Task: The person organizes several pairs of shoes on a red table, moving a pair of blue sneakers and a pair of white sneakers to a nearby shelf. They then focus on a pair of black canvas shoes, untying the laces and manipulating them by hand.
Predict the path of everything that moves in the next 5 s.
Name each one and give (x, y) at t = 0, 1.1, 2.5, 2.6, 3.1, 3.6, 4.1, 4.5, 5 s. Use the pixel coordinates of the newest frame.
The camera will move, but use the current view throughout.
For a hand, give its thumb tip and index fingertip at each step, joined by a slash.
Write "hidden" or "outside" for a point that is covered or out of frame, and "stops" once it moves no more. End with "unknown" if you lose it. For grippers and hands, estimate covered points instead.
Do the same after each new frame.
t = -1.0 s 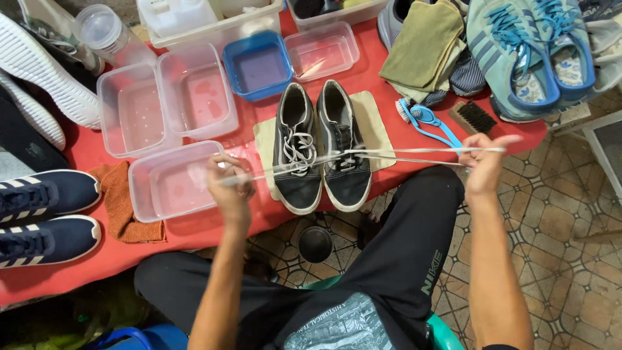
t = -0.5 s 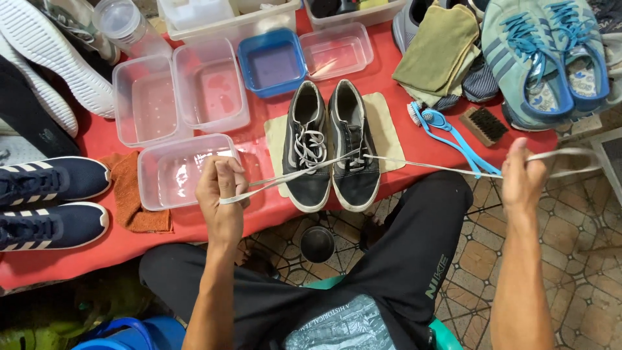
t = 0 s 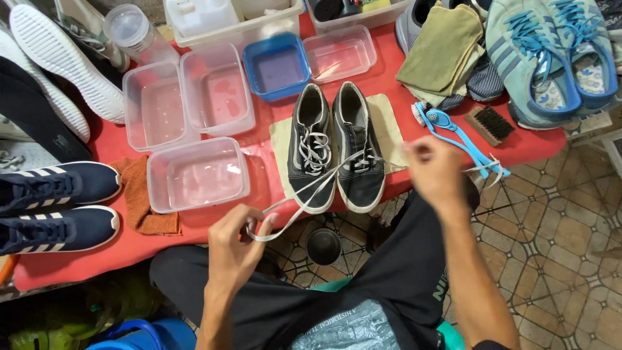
white shoelace: (365, 156) (360, 159) (376, 154) (387, 148) (363, 157) (356, 158) (410, 155) (420, 163) (424, 164)
left hand: (275, 216)/(264, 228) (267, 219)/(267, 205) (360, 173)/(348, 158) (359, 174)/(347, 158) (354, 176)/(345, 160) stops
right hand: (401, 146)/(405, 152) (365, 165)/(365, 156) (378, 151)/(379, 153) (398, 146)/(400, 148) (372, 148)/(378, 147) (354, 155)/(352, 147) (501, 137)/(501, 136) (355, 159)/(354, 156) (366, 153)/(370, 153)

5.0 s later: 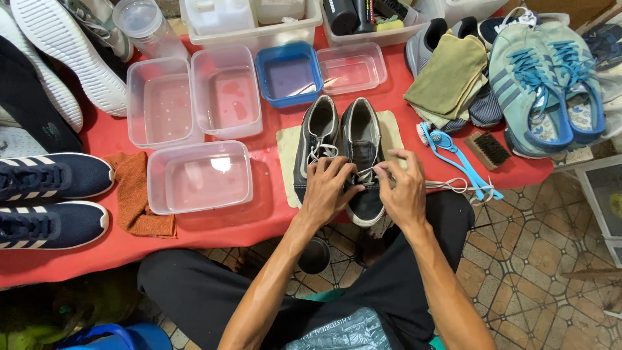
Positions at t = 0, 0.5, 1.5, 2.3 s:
left hand: (361, 187)/(354, 173) (359, 174)/(355, 172) stops
right hand: (374, 169)/(378, 169) (374, 168)/(374, 169) (362, 169)/(362, 167) (359, 168)/(358, 167)

